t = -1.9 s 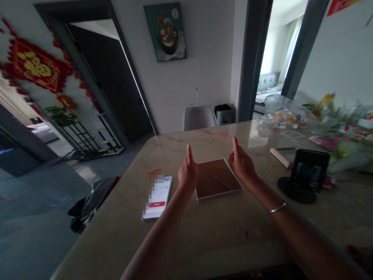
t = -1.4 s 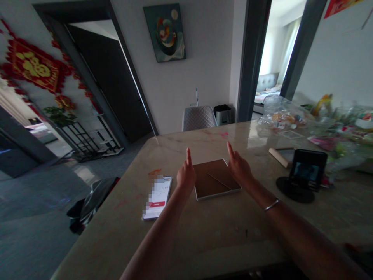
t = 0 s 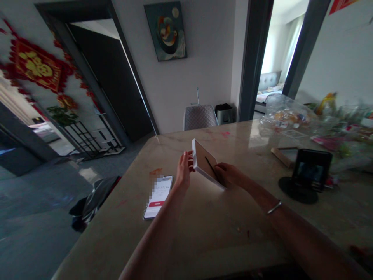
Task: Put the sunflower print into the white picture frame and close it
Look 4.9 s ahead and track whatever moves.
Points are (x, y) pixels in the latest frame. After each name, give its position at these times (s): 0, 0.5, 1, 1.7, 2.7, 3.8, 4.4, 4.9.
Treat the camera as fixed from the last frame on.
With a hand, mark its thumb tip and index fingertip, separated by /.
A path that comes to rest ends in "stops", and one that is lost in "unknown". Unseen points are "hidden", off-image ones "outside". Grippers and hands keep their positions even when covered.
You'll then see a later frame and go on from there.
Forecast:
white picture frame: (206, 166) (222, 166) (217, 177) (217, 177) (216, 178) (203, 159) (198, 167) (214, 178)
brown backing board: (209, 164) hidden hidden hidden hidden (207, 161) (200, 166) (214, 177)
left hand: (187, 153)/(194, 153) (209, 170)/(210, 167) (204, 174)/(205, 169) (193, 154)/(198, 173) (200, 166)/(197, 173) unknown
right hand: (216, 167)/(214, 169) (230, 158)/(221, 160) (227, 164)/(227, 166) (231, 151)/(230, 165) (226, 162)/(231, 170) (208, 178)/(206, 155) (214, 168)/(214, 176) (218, 178)/(217, 169)

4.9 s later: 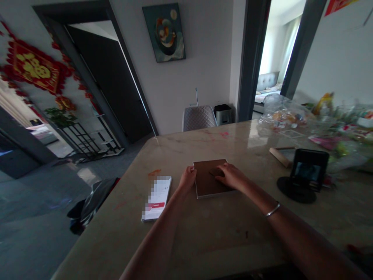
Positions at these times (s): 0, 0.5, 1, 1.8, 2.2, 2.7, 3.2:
white picture frame: (213, 179) (215, 186) (216, 183) (221, 172) (220, 174) (220, 172) (218, 176)
brown backing board: (213, 178) (215, 185) (216, 182) (221, 171) (220, 172) (220, 172) (218, 174)
left hand: (197, 171)/(198, 168) (196, 166)/(196, 169) (191, 166)/(195, 167) (203, 168)/(208, 169) (204, 184)/(210, 171) (203, 182)/(210, 169) (198, 166)/(205, 166)
right hand: (216, 179)/(216, 169) (215, 185)/(216, 174) (216, 183)/(216, 172) (220, 171)/(223, 164) (220, 172)/(222, 167) (221, 171)/(222, 166) (217, 173)/(218, 168)

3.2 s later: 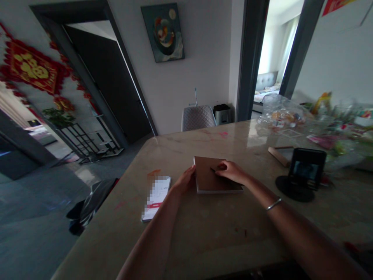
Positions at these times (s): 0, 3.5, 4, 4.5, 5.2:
white picture frame: (216, 176) (205, 173) stops
brown backing board: (216, 174) (205, 170) (205, 163) (236, 149) (242, 152)
left hand: (197, 166)/(204, 166) (193, 173)/(194, 169) (194, 172)/(196, 169) (189, 173)/(192, 169) (189, 173)/(192, 170)
right hand: (216, 173)/(217, 167) (213, 174)/(214, 164) (216, 166)/(214, 164) (239, 155)/(235, 153) (246, 156)/(243, 151)

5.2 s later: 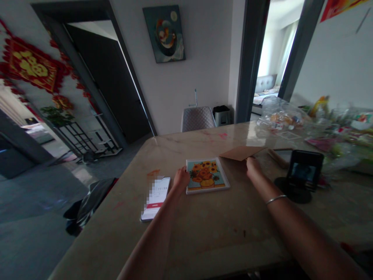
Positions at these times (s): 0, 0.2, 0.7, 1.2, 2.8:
right hand: (245, 157)/(242, 152) (253, 156)/(256, 151) (252, 159)/(257, 149) (234, 161)/(232, 152) (224, 167)/(220, 164)

